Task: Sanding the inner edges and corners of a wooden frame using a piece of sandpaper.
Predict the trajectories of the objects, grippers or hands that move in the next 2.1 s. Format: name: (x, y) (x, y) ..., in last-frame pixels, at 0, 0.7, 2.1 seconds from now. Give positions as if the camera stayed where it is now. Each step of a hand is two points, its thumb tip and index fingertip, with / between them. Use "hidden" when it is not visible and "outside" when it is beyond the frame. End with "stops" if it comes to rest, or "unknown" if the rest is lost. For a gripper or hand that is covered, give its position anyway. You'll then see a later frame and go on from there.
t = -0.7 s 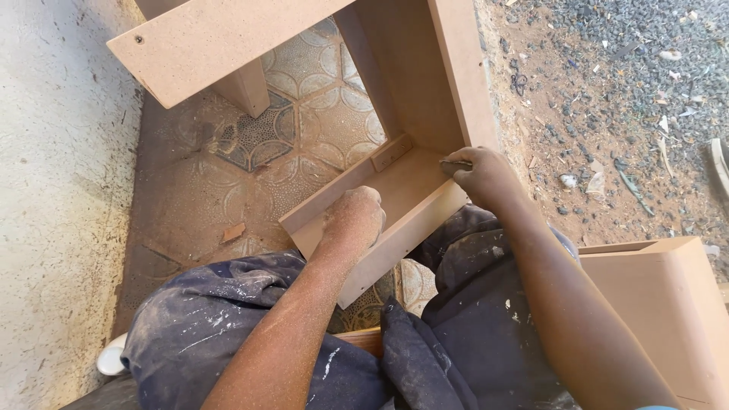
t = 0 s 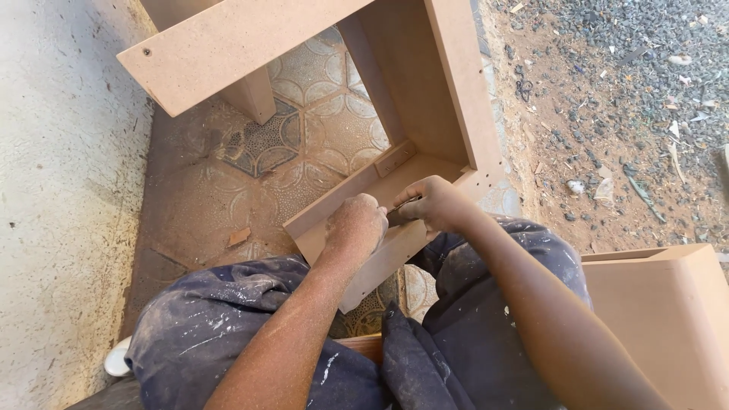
folded piece of sandpaper: (401, 213) (467, 166) (413, 193)
left hand: (382, 205)/(376, 219) (390, 201)/(395, 205) (425, 206)/(410, 180)
right hand: (404, 217)/(395, 204) (473, 178)/(464, 160) (428, 186)/(426, 182)

